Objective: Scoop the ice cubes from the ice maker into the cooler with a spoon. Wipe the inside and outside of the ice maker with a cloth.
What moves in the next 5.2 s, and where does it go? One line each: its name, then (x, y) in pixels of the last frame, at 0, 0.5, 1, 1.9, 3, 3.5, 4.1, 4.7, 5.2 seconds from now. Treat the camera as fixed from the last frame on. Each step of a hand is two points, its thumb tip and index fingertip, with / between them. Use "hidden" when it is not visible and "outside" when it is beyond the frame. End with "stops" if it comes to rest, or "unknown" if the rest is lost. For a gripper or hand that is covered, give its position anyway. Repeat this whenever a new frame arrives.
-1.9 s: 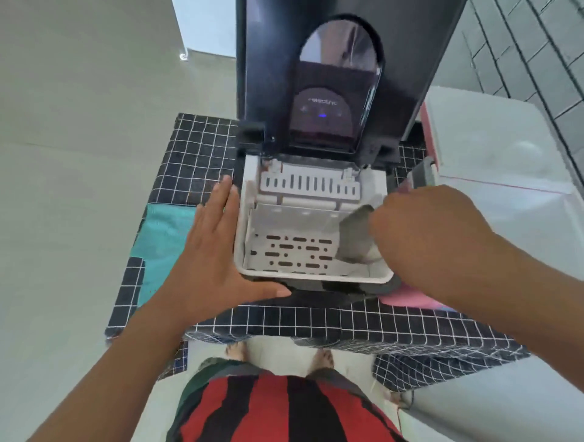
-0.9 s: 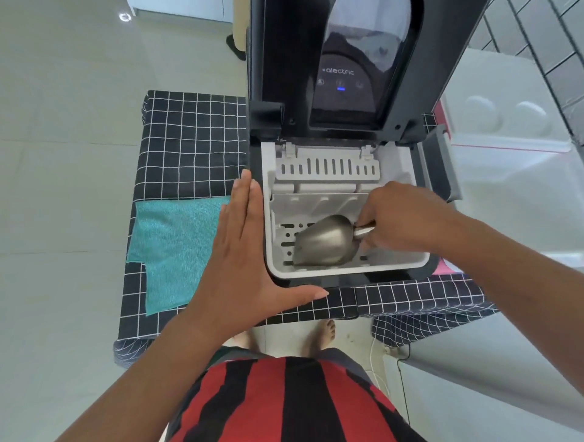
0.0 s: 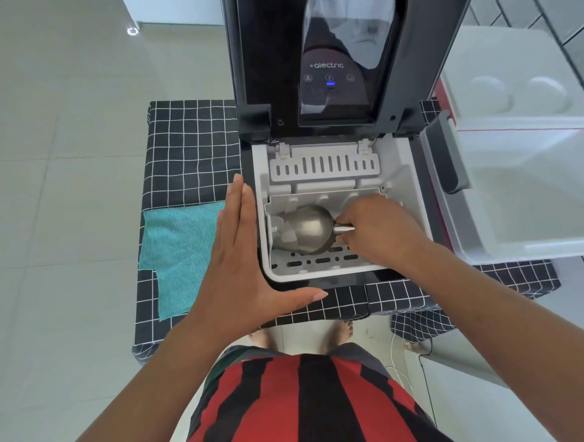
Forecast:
metal ice scoop: (308, 230) (312, 221) (317, 193) (575, 180) (468, 230) (486, 226) (486, 226) hidden hidden
teal cloth: (183, 256) (183, 256) (183, 256) (183, 256) (183, 256) (183, 256) (183, 256) (178, 264) (204, 258)
left hand: (325, 291)/(249, 185) (325, 294)/(250, 185) (329, 299)/(251, 183) outside/(509, 127) (558, 252)/(478, 175) outside/(510, 161) (236, 245)/(220, 212) (146, 260)/(137, 235) (182, 245)/(174, 216)
right hand: (343, 233)/(337, 229) (347, 225)/(342, 213) (362, 202)/(370, 205) outside (495, 229)/(487, 232) (496, 203)/(483, 191) (336, 208)/(319, 191) (185, 228)/(184, 209) (217, 218)/(217, 208)

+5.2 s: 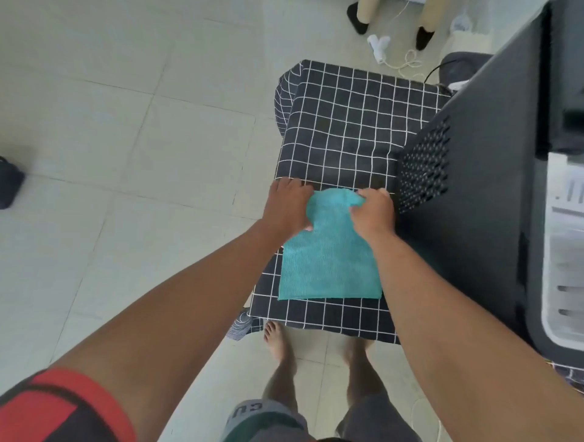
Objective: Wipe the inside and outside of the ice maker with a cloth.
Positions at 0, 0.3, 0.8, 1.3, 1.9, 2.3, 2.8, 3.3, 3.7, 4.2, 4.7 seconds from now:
teal cloth: (330, 246) (330, 250) (436, 266) (466, 228) (475, 232) (464, 258) (449, 261) (447, 247) (438, 260) (444, 275) (449, 298)
left hand: (313, 226)/(310, 193) (317, 224)/(309, 222) (427, 253)/(422, 228) (518, 267)/(535, 239) (551, 241)/(559, 200) (547, 289)/(552, 228) (536, 276)/(529, 216) (539, 274)/(551, 227) (563, 325)/(527, 272) (559, 303)/(545, 277) (570, 360)/outside
right hand: (359, 208)/(357, 196) (365, 220)/(364, 227) outside/(580, 261) outside outside/(559, 280) (568, 359)/(566, 307) (561, 374)/(574, 320) outside outside outside outside

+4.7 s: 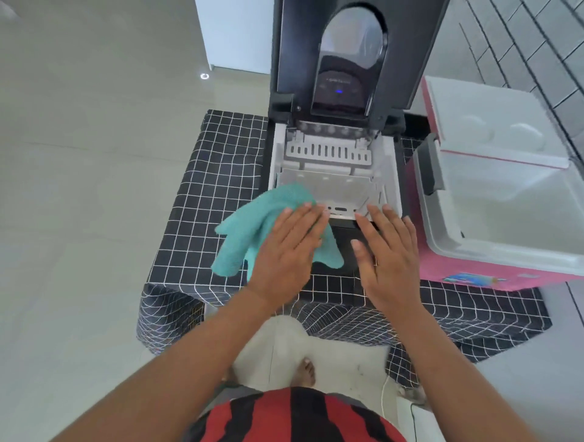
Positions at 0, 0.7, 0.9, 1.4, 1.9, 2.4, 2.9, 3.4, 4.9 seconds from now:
teal cloth: (269, 230) (307, 242) (346, 256) (345, 245) (375, 242) (385, 240) (397, 229) (400, 219) (387, 245)
left hand: (307, 235)/(319, 211) (290, 228)/(289, 207) (340, 236)/(348, 219) (311, 232)/(309, 211) (334, 232)/(335, 214) (347, 232)/(354, 217) (367, 231)/(374, 218) (367, 231)/(375, 216) (356, 231)/(373, 218)
right hand: (358, 237)/(361, 211) (351, 233)/(345, 215) (388, 233)/(383, 224) (392, 228)/(385, 216) (387, 228)/(402, 210) (398, 211)/(386, 201) (398, 208)/(388, 187) (395, 194)/(393, 165) (388, 211)/(382, 198)

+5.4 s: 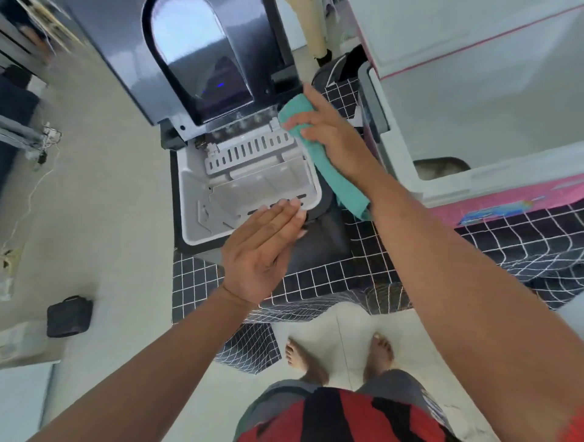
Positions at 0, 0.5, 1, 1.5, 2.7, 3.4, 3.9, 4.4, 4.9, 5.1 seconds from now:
teal cloth: (321, 157) (323, 226) (273, 254) (175, 284) outside (167, 203) (215, 198) (250, 164) (270, 129) (241, 193)
black ice maker lid with window: (192, 47) (192, 47) (192, 47) (192, 47) (167, 39) (213, 160) (181, 177) stops
left hand: (293, 227)/(297, 211) (241, 241)/(240, 225) (230, 248)/(236, 230) (177, 266)/(172, 252) outside (148, 136)/(150, 131) (195, 131)/(199, 131) (189, 148)/(179, 125) (188, 148)/(172, 121) (173, 158)/(162, 135)
right hand: (305, 144)/(284, 139) (331, 224)/(309, 181) (280, 240)/(267, 225) (172, 264)/(169, 243) outside (205, 234)/(212, 204) (200, 192)/(199, 144) (220, 160)/(226, 116) (250, 123)/(257, 84) (216, 198)/(211, 163)

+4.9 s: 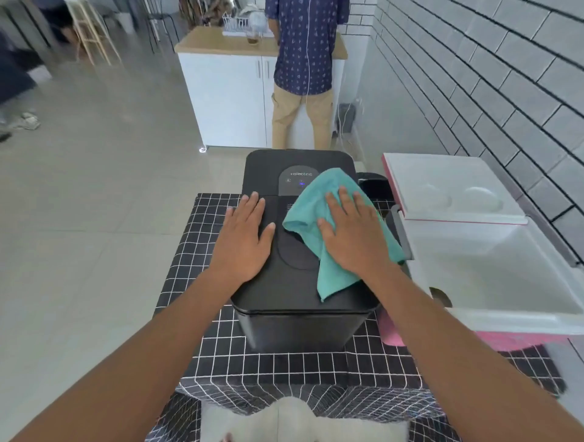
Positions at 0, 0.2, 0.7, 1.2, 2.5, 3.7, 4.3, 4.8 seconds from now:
teal cloth: (335, 230) (309, 273) (268, 208) (341, 234) (347, 245) (303, 286) (170, 320) (207, 344)
left hand: (269, 221)/(259, 195) (253, 223)/(246, 202) (223, 234)/(219, 215) (266, 227)/(259, 205) (281, 252)/(262, 222) (273, 256)/(282, 248) (112, 311)/(126, 298) (176, 301)/(188, 298)
right hand: (324, 221)/(334, 196) (290, 272)/(287, 240) (250, 202)/(251, 178) (328, 223)/(331, 197) (349, 241)/(349, 213) (306, 239)/(318, 204) (163, 296)/(151, 268) (215, 307)/(211, 292)

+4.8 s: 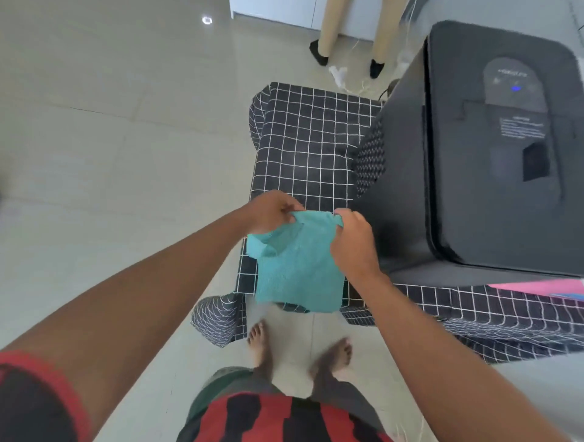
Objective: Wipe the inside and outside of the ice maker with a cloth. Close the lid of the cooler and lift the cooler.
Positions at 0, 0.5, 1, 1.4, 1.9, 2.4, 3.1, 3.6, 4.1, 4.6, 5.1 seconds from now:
teal cloth: (297, 262) (305, 245) (300, 239) (309, 249) stops
pink and white cooler lid: outside outside outside outside outside outside outside (578, 120) outside outside outside
left hand: (290, 220)/(303, 218) (279, 211)/(284, 204) (304, 236)/(288, 203) (299, 220)/(288, 189) (385, 110)/(381, 61) outside outside outside outside outside outside
right hand: (344, 234)/(334, 215) (346, 213)/(340, 200) (317, 222)/(327, 201) (319, 220)/(332, 195) (438, 150)/(476, 96) outside outside outside outside outside outside

